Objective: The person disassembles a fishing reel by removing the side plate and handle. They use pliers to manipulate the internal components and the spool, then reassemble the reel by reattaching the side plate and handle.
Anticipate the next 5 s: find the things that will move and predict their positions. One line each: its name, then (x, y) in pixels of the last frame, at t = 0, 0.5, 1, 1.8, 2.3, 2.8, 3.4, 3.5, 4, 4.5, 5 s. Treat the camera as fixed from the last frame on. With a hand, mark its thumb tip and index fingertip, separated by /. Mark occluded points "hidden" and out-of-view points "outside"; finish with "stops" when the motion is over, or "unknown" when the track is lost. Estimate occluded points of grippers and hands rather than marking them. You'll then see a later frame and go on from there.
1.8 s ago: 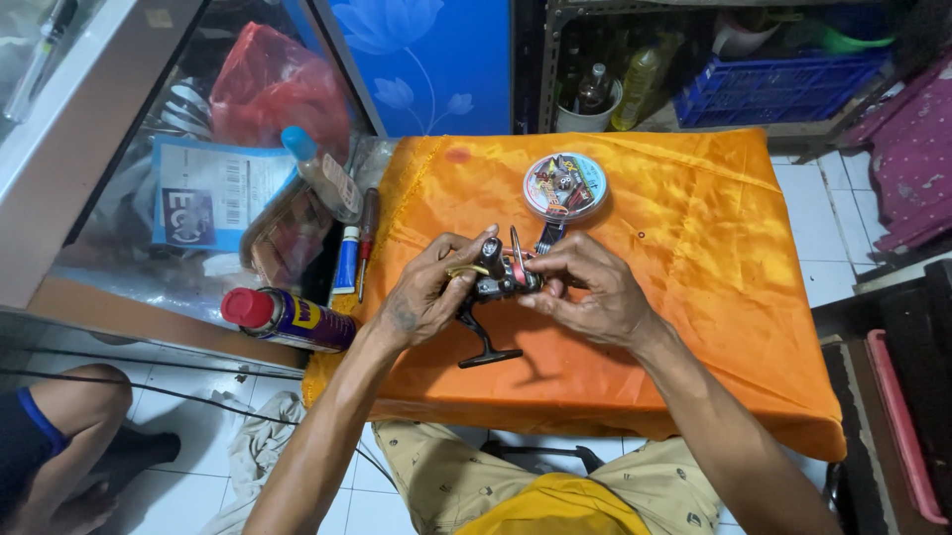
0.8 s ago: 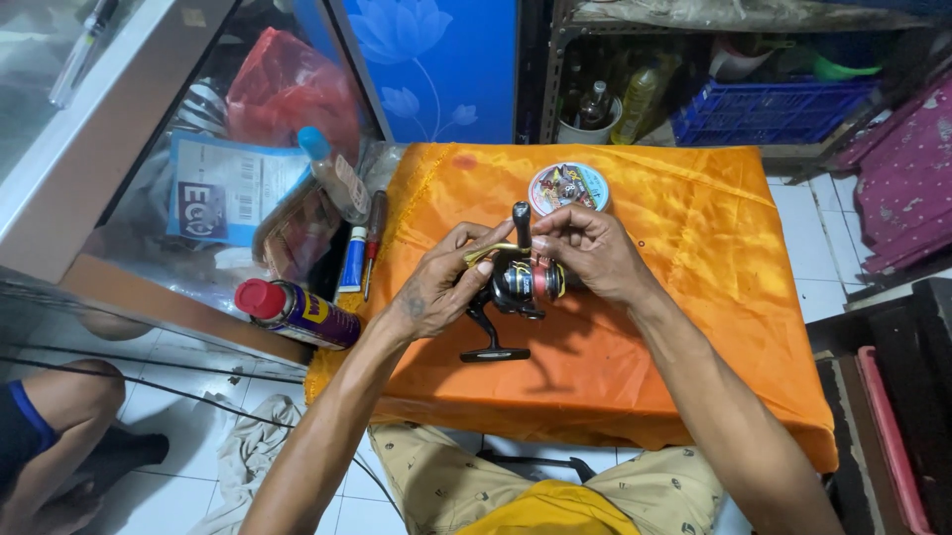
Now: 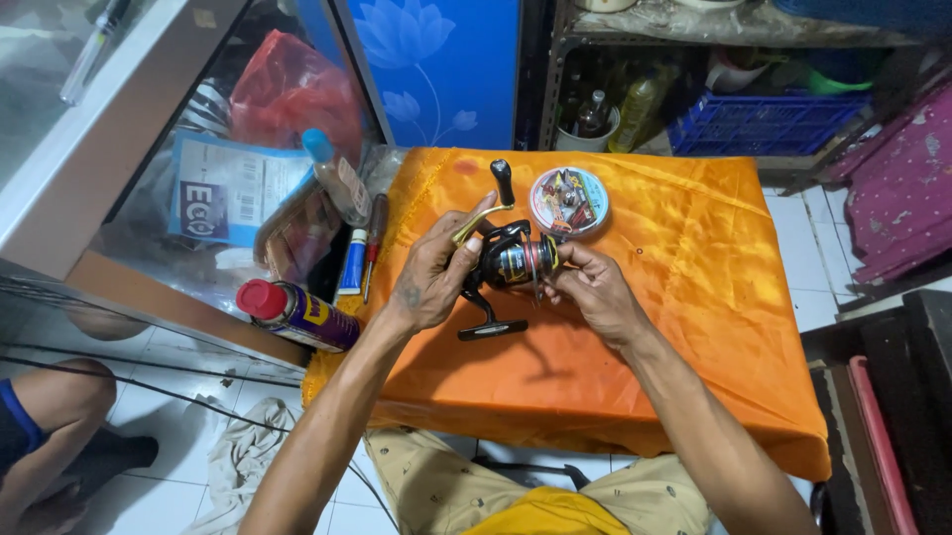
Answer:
black and gold spinning fishing reel: (507, 260) (500, 247) (489, 245) (508, 234) (514, 237) (522, 235) (519, 236) (520, 235) (515, 236) (523, 238) (520, 248)
left hand: (473, 240)/(489, 201) (467, 230)/(481, 209) (454, 227)/(468, 198) (489, 208)/(505, 188) (489, 218)/(501, 200) (495, 225)/(502, 197) (491, 224)/(498, 189) (495, 227)/(502, 192) (492, 223)/(503, 191) (497, 227)/(509, 197) (499, 230)/(515, 209)
right hand: (548, 276)/(542, 266) (556, 275)/(562, 259) (539, 289)/(556, 273) (554, 273)/(564, 261) (554, 270)/(567, 260) (564, 263)/(579, 247) (557, 269)/(573, 251) (559, 269)/(576, 250) (555, 271)/(571, 253) (558, 267)/(577, 258) (549, 261)/(575, 252)

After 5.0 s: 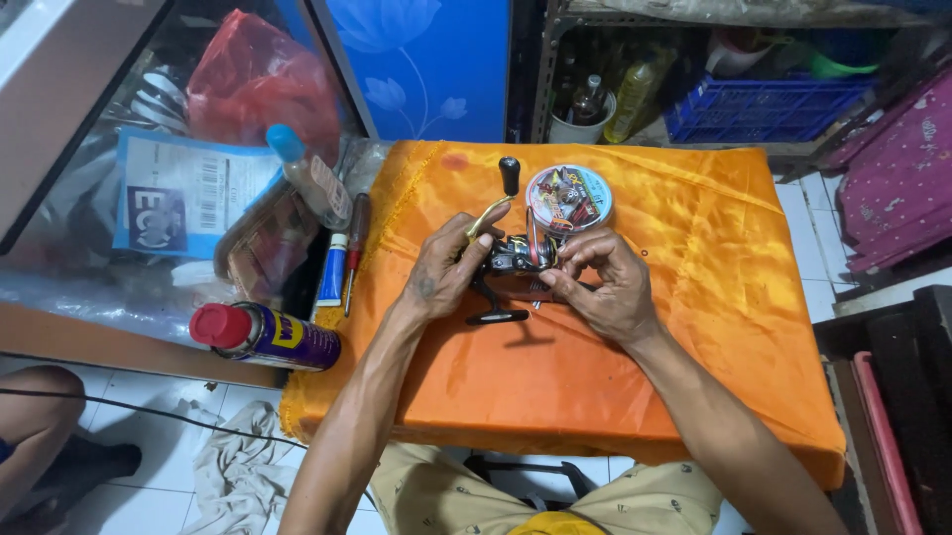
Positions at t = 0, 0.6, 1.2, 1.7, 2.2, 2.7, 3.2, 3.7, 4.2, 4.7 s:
black and gold spinning fishing reel: (512, 257) (500, 256) (495, 274) (493, 262) (467, 233) (488, 263) (470, 243) (486, 272) (475, 253) (485, 269)
left hand: (488, 237)/(506, 213) (475, 233)/(492, 202) (478, 242)/(494, 223) (459, 241)/(479, 199) (431, 210)/(445, 197) (465, 231)/(467, 223) (438, 214)/(441, 212) (469, 235)/(473, 234) (439, 204)/(451, 222) (467, 226)/(476, 242)
right hand: (545, 271)/(573, 261) (562, 265)/(558, 250) (535, 264)/(516, 244) (525, 222)/(511, 209) (524, 263)/(517, 265) (520, 240)/(523, 246) (537, 272)/(537, 274) (521, 269)/(517, 265) (544, 288)/(547, 288) (536, 233)/(523, 230)

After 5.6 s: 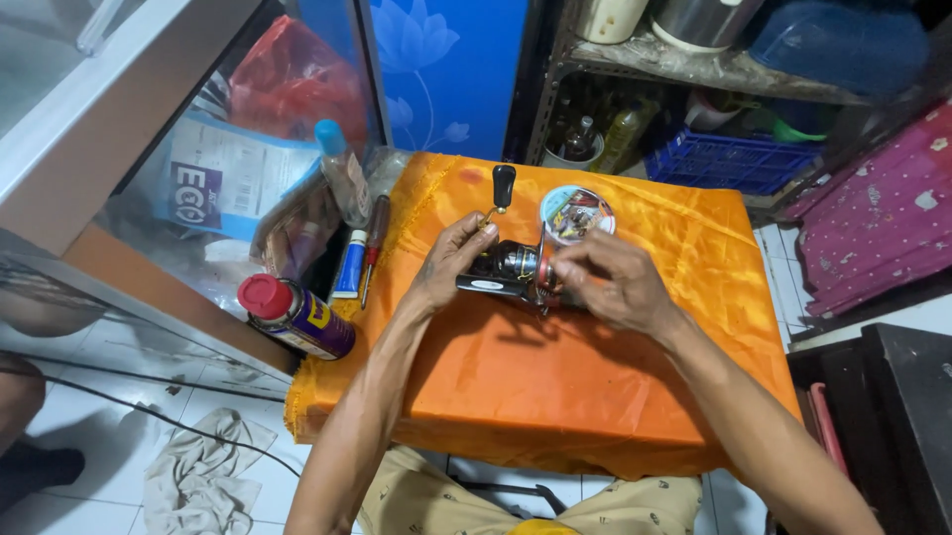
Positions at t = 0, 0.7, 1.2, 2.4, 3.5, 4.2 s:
black and gold spinning fishing reel: (509, 265) (504, 263) (504, 257) (507, 270) (470, 234) (491, 254)
left hand: (494, 228)/(496, 243) (488, 222)/(490, 238) (492, 223)/(492, 239) (495, 230)/(494, 247) (442, 195)/(448, 219) (476, 212)/(477, 236)
right hand: (559, 272)/(551, 267) (562, 289)/(553, 292) (545, 275)/(537, 271) (556, 243)/(551, 239) (554, 267)/(549, 263) (544, 261)/(537, 256)

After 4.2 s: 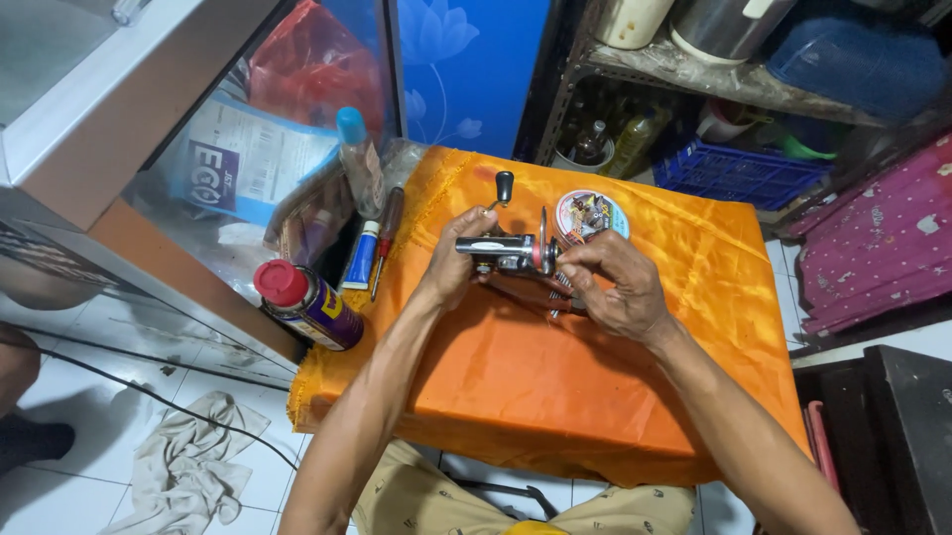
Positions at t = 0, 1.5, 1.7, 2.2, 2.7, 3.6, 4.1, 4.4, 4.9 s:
left hand: (495, 211)/(494, 235) (479, 204)/(483, 222) (477, 201)/(478, 225) (478, 204)/(480, 223) (482, 209)/(481, 226) (491, 212)/(488, 229) (497, 221)/(495, 230) (509, 237)/(507, 239) (506, 240)/(502, 244)
right hand: (565, 265)/(558, 259) (552, 289)/(545, 285) (554, 284)/(553, 273) (549, 277)/(538, 271) (551, 257)/(543, 260) (550, 230)/(548, 241) (551, 228)/(546, 238) (556, 231)/(550, 237) (554, 239)/(547, 246)

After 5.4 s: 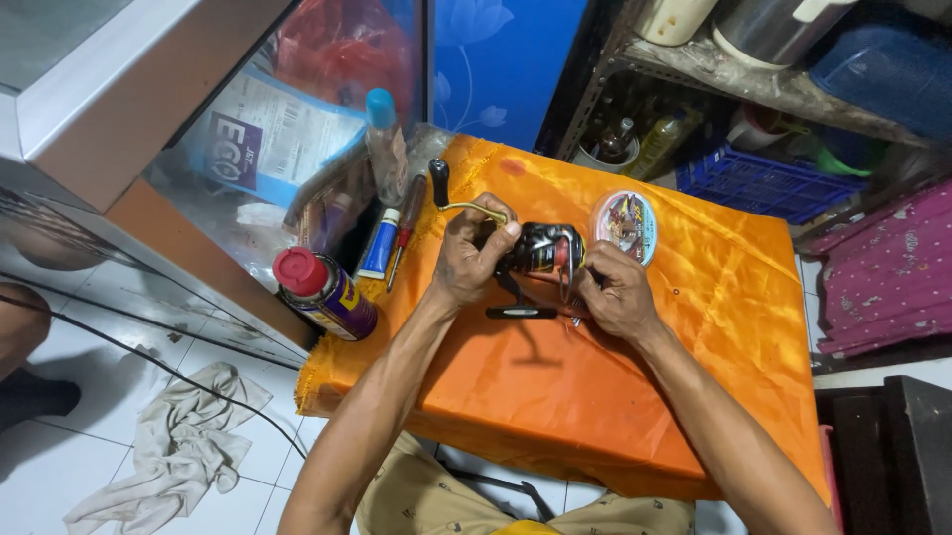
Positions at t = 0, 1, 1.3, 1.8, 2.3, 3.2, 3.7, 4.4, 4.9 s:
black and gold spinning fishing reel: (535, 253) (518, 236) (524, 242) (528, 254) (529, 259) (518, 236) (522, 244) (528, 252) (519, 239)
left hand: (514, 220)/(514, 225) (495, 201)/(500, 213) (506, 207)/(506, 219) (509, 223)/(515, 235) (513, 213)/(512, 233) (491, 195)/(489, 215) (493, 202)/(489, 220) (506, 209)/(502, 228) (489, 199)/(489, 215)
right hand: (575, 266)/(578, 277) (571, 283)/(563, 271) (570, 279)/(564, 270) (571, 235)/(568, 245) (577, 227)/(572, 241) (555, 289)/(557, 291) (575, 267)/(572, 267) (573, 235)/(570, 234) (560, 298)/(555, 295)

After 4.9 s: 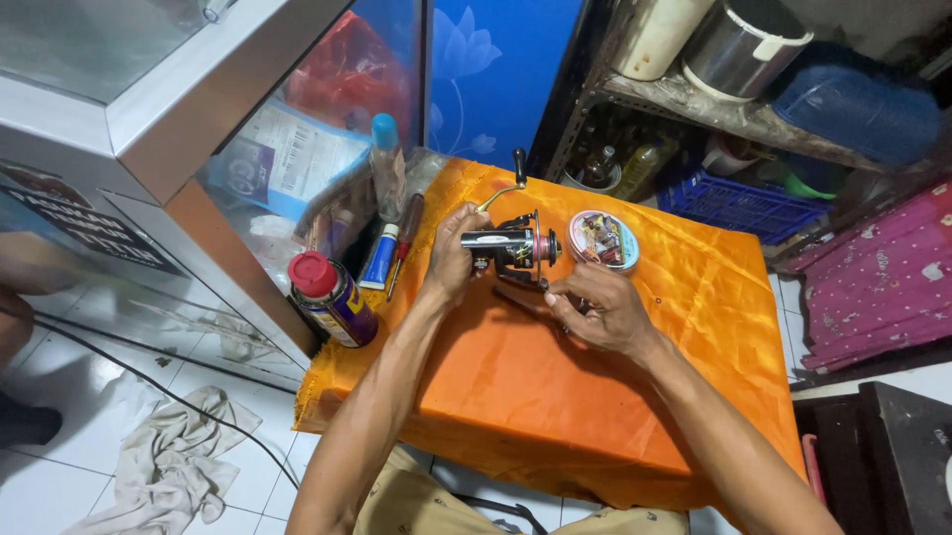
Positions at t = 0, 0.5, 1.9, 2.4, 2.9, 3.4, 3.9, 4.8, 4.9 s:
black and gold spinning fishing reel: (512, 248) (516, 253) (514, 255) (514, 249) (516, 255) (493, 249) (633, 358) (673, 403) (679, 392)
left hand: (484, 212)/(483, 227) (492, 218)/(490, 234) (494, 218)/(492, 231) (491, 216)/(490, 235) (493, 220)/(491, 234) (469, 214)/(470, 227) (584, 378)/(577, 375) (607, 407)/(581, 399) (617, 420)/(576, 415)
right hand: (552, 301)/(546, 298) (565, 255)/(563, 259) (563, 290)/(555, 293) (568, 276)/(562, 279) (564, 243)/(559, 245) (608, 263)/(610, 242) (661, 491)/(662, 396) (734, 403)/(704, 427) (737, 383)/(706, 408)

